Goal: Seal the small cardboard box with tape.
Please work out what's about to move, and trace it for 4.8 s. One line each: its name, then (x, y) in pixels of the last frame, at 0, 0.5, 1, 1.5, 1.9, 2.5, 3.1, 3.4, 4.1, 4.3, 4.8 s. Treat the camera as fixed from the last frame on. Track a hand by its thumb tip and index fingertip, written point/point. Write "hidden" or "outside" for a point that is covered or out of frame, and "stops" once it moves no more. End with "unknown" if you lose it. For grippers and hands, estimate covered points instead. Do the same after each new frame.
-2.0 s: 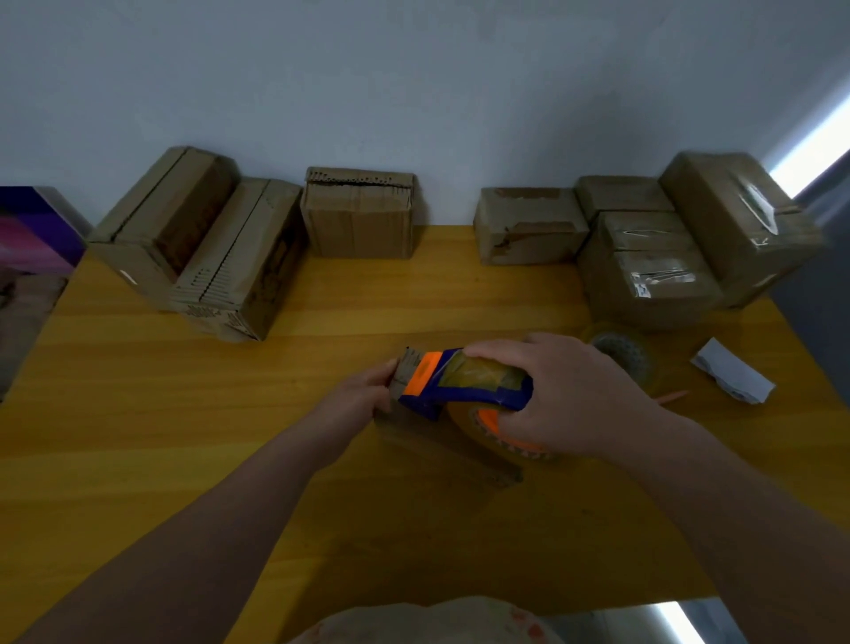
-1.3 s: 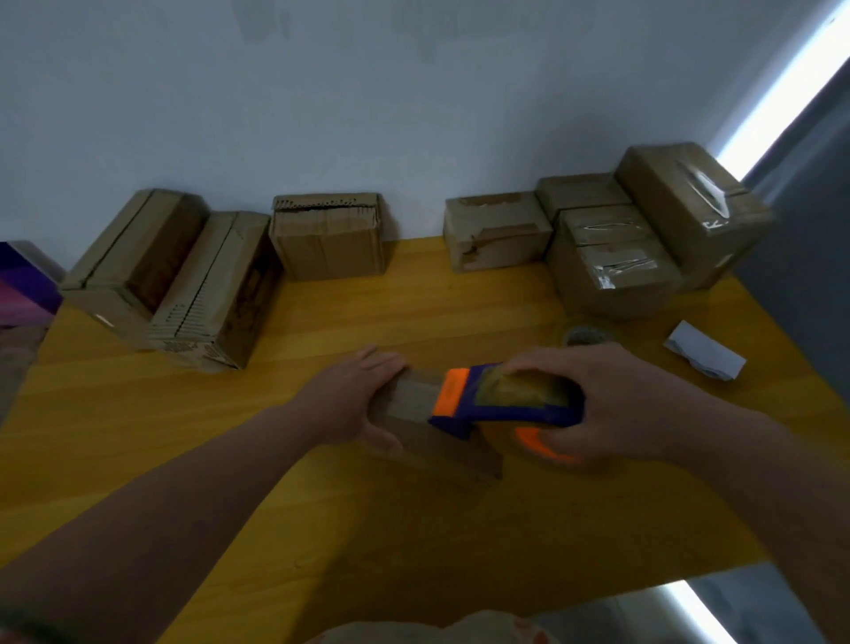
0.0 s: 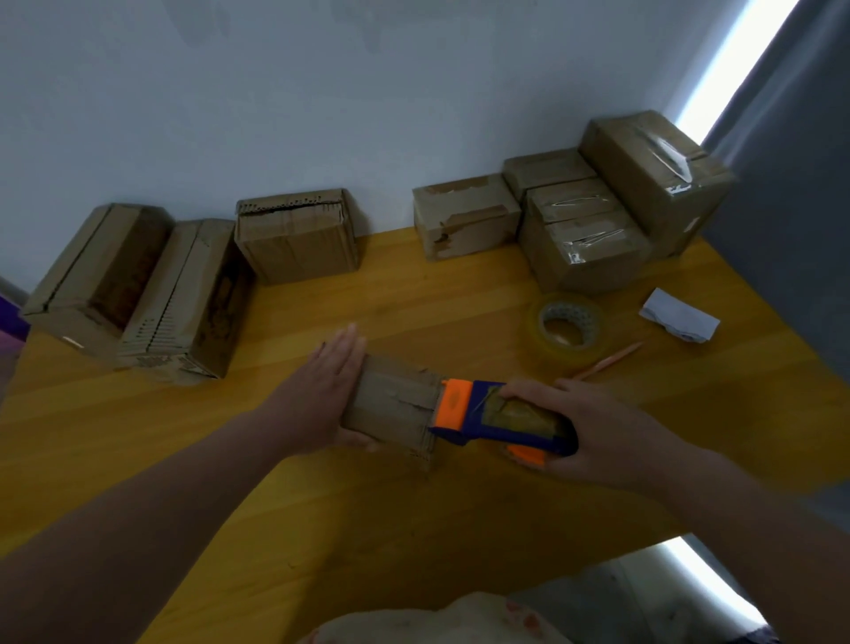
small cardboard box: (376, 402) (364, 399) (368, 389) (376, 392) (369, 389) (368, 380) (378, 365) (392, 357) (391, 365) stops
orange and blue tape dispenser: (507, 420) (508, 422) (499, 429) (553, 453) (502, 431) (514, 438) (522, 401) (525, 402) (522, 407) (517, 406) (527, 404)
left hand: (390, 448)/(364, 331) (463, 471)/(424, 355) (446, 446)/(443, 364) (448, 449)/(444, 362) (448, 446)/(441, 362) (421, 439)/(443, 365) (434, 408)/(424, 334) (409, 425)/(444, 358) (447, 355)/(449, 382) (440, 375)/(438, 388) (329, 388)/(331, 401)
right hand: (519, 462)/(497, 385) (514, 466)/(499, 389) (509, 475)/(493, 395) (558, 498)/(540, 419) (493, 439)/(458, 392) (502, 438)/(488, 390) (517, 436)/(544, 392) (519, 440)/(554, 406) (522, 452)/(539, 394) (512, 453)/(532, 395) (537, 455)/(526, 376)

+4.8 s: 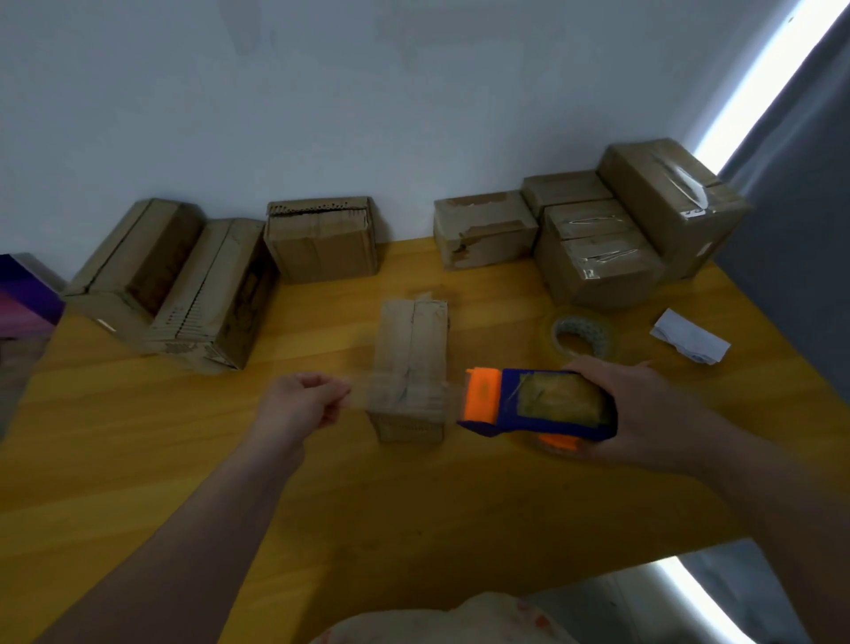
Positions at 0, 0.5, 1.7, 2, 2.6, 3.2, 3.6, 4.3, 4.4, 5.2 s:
small cardboard box: (409, 368) (409, 368) (410, 363) (409, 362) (408, 364) (416, 365) (416, 365) (412, 364) (415, 365) (397, 386)
orange and blue tape dispenser: (542, 405) (526, 408) (504, 419) (502, 422) (502, 425) (555, 433) (505, 432) (524, 461) (520, 438) (529, 422)
left hand: (350, 381)/(351, 394) (349, 386)/(350, 416) (359, 390)/(364, 378) (388, 391)/(350, 363) (467, 471)/(444, 378) (456, 475)/(444, 378) (452, 470)/(442, 377) (415, 448)/(441, 376) (413, 439)/(444, 374) (405, 311)/(419, 316)
right hand: (550, 454)/(542, 379) (539, 447)/(532, 384) (512, 463)/(511, 405) (509, 467)/(510, 407) (508, 468)/(511, 405) (561, 481)/(550, 406) (508, 459)/(508, 415) (514, 467)/(520, 438) (507, 456)/(524, 407) (497, 396)/(499, 362)

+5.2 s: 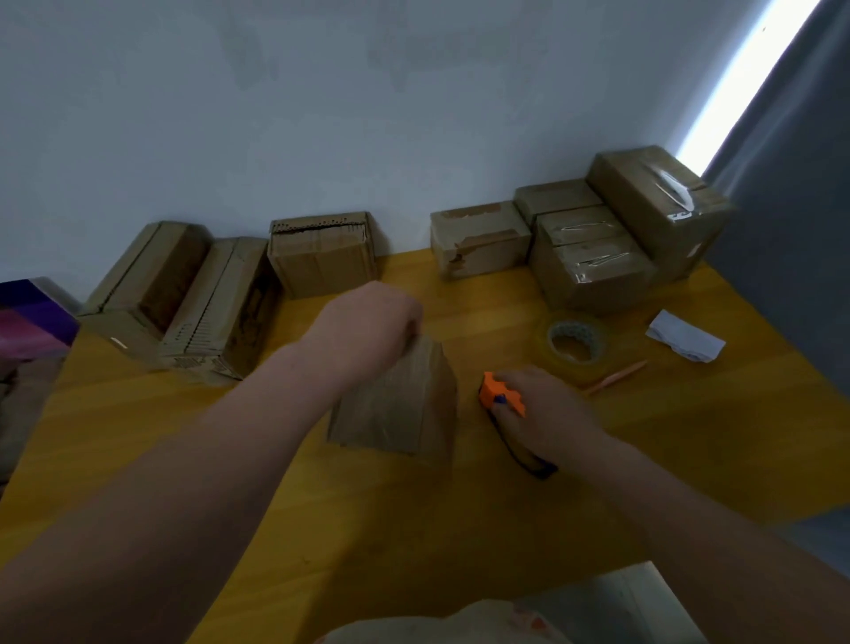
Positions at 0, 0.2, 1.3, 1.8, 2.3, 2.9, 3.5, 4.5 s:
small cardboard box: (394, 392) (411, 423) (422, 433) (423, 432) (418, 433) (424, 434) (432, 434) (434, 440)
orange and blue tape dispenser: (522, 422) (541, 416) stops
left hand: (399, 320)/(413, 324) (425, 357)/(437, 360) (447, 439)/(440, 419) (441, 432)/(443, 424) (426, 413)/(374, 349) (427, 411)/(413, 353) (423, 417)/(419, 393) (390, 403)/(402, 406)
right hand: (492, 399)/(493, 367) (455, 393)/(448, 361) (444, 397)/(455, 391) (455, 365)/(475, 405) (419, 360)/(420, 368) (425, 355)/(428, 370) (444, 374)/(423, 363) (445, 459)/(427, 375)

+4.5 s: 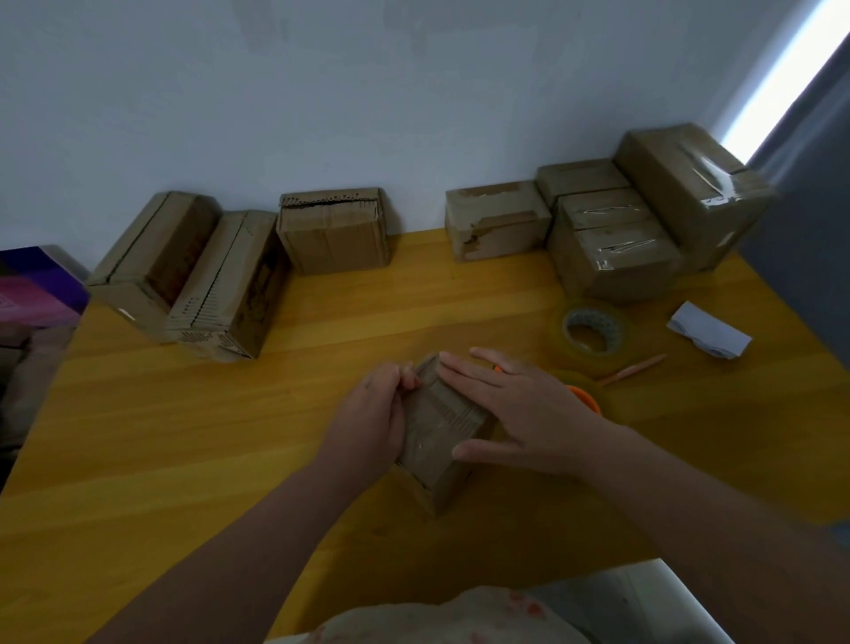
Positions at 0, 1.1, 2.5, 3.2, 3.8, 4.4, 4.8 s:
small cardboard box: (441, 428) (425, 385) (429, 350) stops
orange and blue tape dispenser: (564, 405) (548, 391) (541, 347) (540, 409) (516, 422) (501, 421) (500, 422)
left hand: (397, 387)/(409, 391) (386, 411)/(391, 303) (447, 294)/(460, 335) (360, 349)/(355, 367) (364, 352)/(362, 377) (364, 357)/(362, 368) (385, 358)/(373, 347)
right hand: (452, 449)/(436, 360) (537, 414)/(538, 376) (555, 392)/(566, 317) (541, 450)/(540, 370) (520, 464)/(518, 386) (507, 460)/(508, 385) (502, 459)/(505, 388)

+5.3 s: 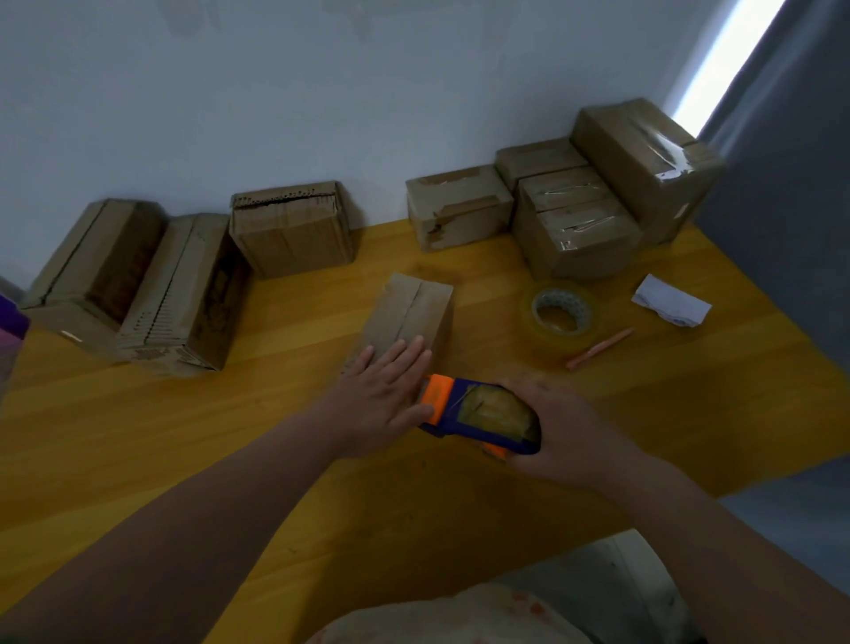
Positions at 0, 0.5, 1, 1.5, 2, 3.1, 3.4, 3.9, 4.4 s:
small cardboard box: (398, 341) (403, 338) (401, 339) (400, 341) (403, 343) (389, 422) (387, 410) stops
orange and blue tape dispenser: (485, 416) (515, 421) (473, 411) (479, 420) (509, 387) (529, 393) stops
left hand: (433, 410)/(431, 347) (432, 401)/(428, 344) (416, 372)/(430, 345) (411, 402)/(431, 346) (386, 387)/(423, 338) (399, 334)/(416, 303) (410, 411)/(411, 397) stops
right hand: (493, 452)/(487, 373) (525, 467)/(513, 379) (479, 431)/(465, 380) (476, 419)/(473, 381) (481, 378)/(507, 339) (447, 375)/(439, 346) (433, 378)/(422, 353) (412, 373)/(423, 365) (426, 338)/(446, 374)

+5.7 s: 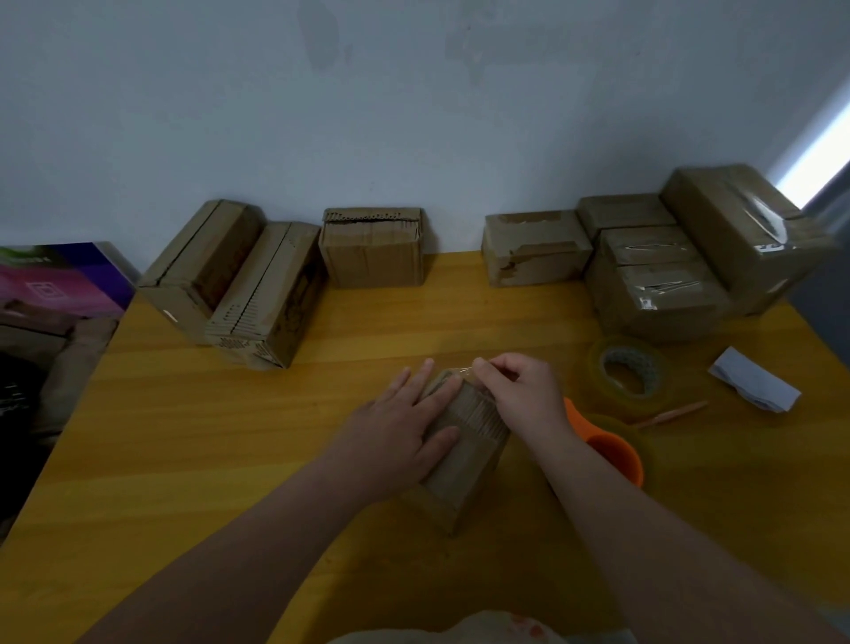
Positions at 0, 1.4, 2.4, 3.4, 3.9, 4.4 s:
small cardboard box: (454, 445) (454, 452) (456, 455) (436, 331) (538, 270) (540, 271)
left hand: (459, 424)/(461, 368) (423, 393)/(433, 370) (426, 392)/(443, 371) (398, 282)/(409, 300) (402, 253)/(391, 231) (377, 259)/(375, 203)
right hand: (474, 357)/(471, 377) (451, 472)/(446, 370) (452, 440)/(445, 377) (462, 372)/(445, 255) (511, 304)/(490, 231) (511, 295)/(494, 230)

